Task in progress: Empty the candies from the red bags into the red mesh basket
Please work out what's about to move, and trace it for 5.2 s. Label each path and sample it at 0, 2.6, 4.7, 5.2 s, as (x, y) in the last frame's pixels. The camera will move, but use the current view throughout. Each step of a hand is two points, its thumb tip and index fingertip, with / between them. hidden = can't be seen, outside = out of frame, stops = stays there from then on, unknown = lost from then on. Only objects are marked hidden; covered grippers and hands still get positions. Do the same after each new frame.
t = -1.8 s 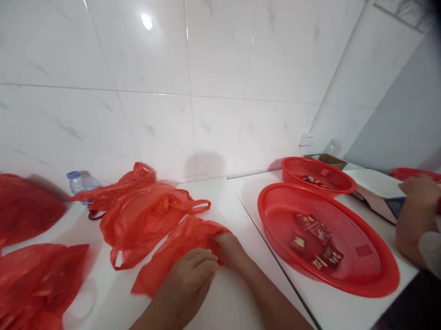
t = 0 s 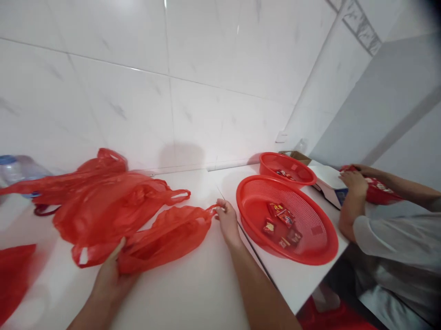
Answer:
red plastic bag: (167, 238) (167, 241) (169, 228) (167, 229)
handful of red wrapped candies: (281, 215) hidden (174, 227) (174, 227)

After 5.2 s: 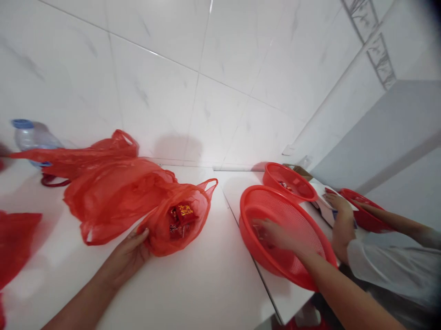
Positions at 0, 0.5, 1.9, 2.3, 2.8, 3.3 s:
red plastic bag: (176, 220) (178, 220) (172, 239) (153, 265) (175, 261) (172, 257)
handful of red wrapped candies: (181, 219) (181, 219) hidden (160, 264) hidden hidden
left hand: (154, 229)/(155, 220) (151, 228)/(157, 216) (87, 206)/(87, 179) (118, 212)/(114, 181) (170, 233)/(176, 220) (153, 205)/(154, 218)

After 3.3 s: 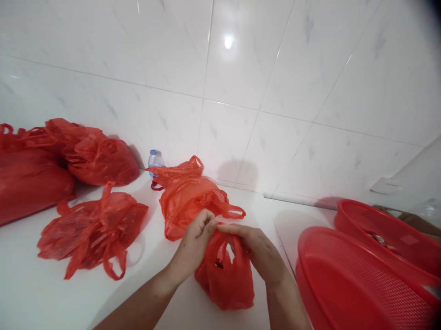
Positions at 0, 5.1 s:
right hand: (242, 231)/(219, 226) (234, 223)/(231, 227)

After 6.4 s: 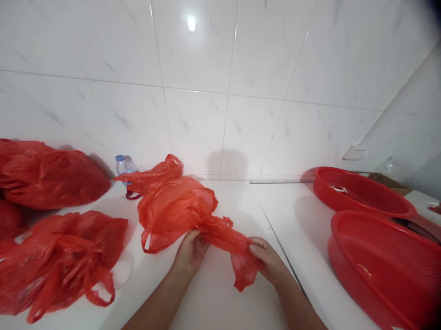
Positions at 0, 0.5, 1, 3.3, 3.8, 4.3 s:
red plastic bag: (231, 246) (230, 258) (232, 235) (230, 271) (228, 258) (228, 256)
left hand: (204, 228)/(201, 228) (217, 235)/(217, 232) (195, 226)/(191, 228) (210, 293)/(215, 296) (200, 246)/(201, 243) (194, 241)/(193, 239)
right hand: (251, 245)/(250, 257) (240, 237)/(234, 234) (282, 221)/(277, 216) (238, 234)/(235, 232) (244, 238)/(237, 224) (370, 285)/(378, 273)

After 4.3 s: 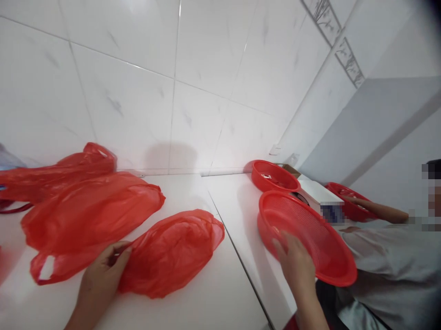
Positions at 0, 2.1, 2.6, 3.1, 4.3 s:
red plastic bag: (174, 253) (174, 243) (177, 242) (174, 243) (177, 239)
handful of red and white wrapped candies: hidden hidden hidden (221, 219) (170, 242)
left hand: (130, 249)/(129, 246) (136, 249)/(135, 246) (138, 250)/(137, 242) (137, 250)/(138, 243) (139, 249)/(139, 244)

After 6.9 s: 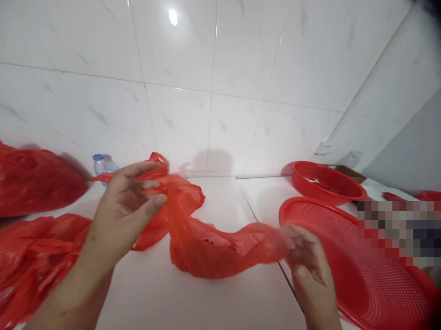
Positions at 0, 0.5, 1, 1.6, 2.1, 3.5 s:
red plastic bag: (214, 246) (214, 271) (207, 258) (211, 253) (209, 240) (206, 243)
right hand: (288, 258)/(291, 231) (231, 264)/(237, 233) (242, 225)/(237, 224) (228, 221)/(227, 222) (225, 205)/(228, 211) (216, 204)/(207, 219)

